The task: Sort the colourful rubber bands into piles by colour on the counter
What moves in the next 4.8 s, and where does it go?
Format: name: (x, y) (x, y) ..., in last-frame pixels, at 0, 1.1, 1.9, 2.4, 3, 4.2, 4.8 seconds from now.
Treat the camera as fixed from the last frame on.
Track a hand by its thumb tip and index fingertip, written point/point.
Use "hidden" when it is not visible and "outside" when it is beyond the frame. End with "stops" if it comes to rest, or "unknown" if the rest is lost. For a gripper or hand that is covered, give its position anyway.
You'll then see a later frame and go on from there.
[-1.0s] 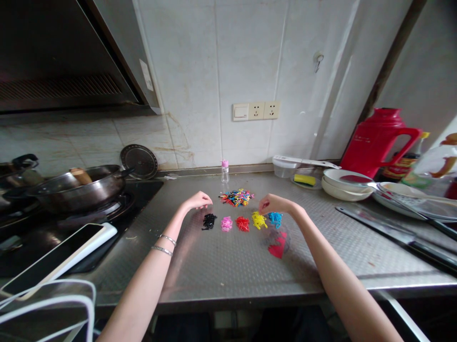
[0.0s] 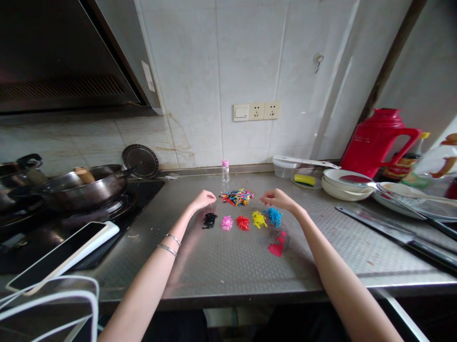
left hand: (216, 200)/(216, 201) (224, 199)/(224, 200) (234, 209)/(235, 210) (223, 197)/(223, 199) (222, 196)/(221, 199) (218, 200)/(219, 201) (224, 200)/(222, 200)
right hand: (262, 200)/(264, 205) (267, 196)/(268, 202) (264, 198)/(263, 201) (256, 196)/(252, 192) (256, 194)/(254, 196) (256, 194)/(250, 194) (275, 196)/(271, 193)

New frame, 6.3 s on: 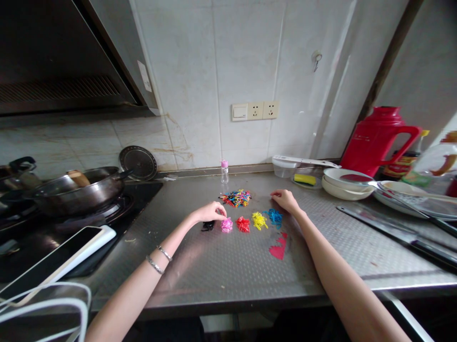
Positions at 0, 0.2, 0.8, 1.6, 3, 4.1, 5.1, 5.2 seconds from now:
blue rubber band: hidden hidden hidden (248, 200) (275, 204) hidden hidden hidden
left hand: (227, 219)/(226, 219) (224, 213)/(224, 214) (213, 200)/(213, 202) (213, 201)/(213, 203) (213, 205)/(214, 206) (225, 203)/(226, 206) unknown
right hand: (274, 197)/(271, 195) (273, 197)/(270, 195) (249, 201)/(247, 201) (247, 199)/(247, 202) (275, 203)/(276, 205) stops

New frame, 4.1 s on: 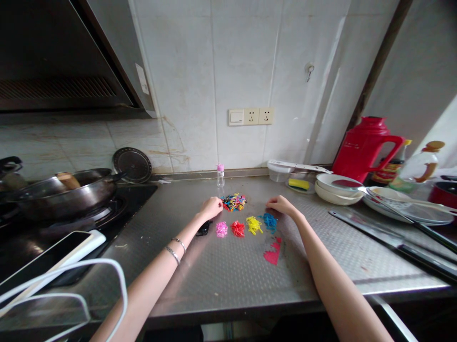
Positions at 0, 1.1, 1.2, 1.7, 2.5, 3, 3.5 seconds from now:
red rubber band: hidden hidden (223, 207) (236, 223) hidden hidden hidden
right hand: (268, 205)/(268, 209) (268, 205)/(268, 208) (268, 205)/(268, 208) (268, 205)/(268, 209) (243, 201)/(240, 198) (242, 201)/(239, 201) (248, 198)/(246, 198)

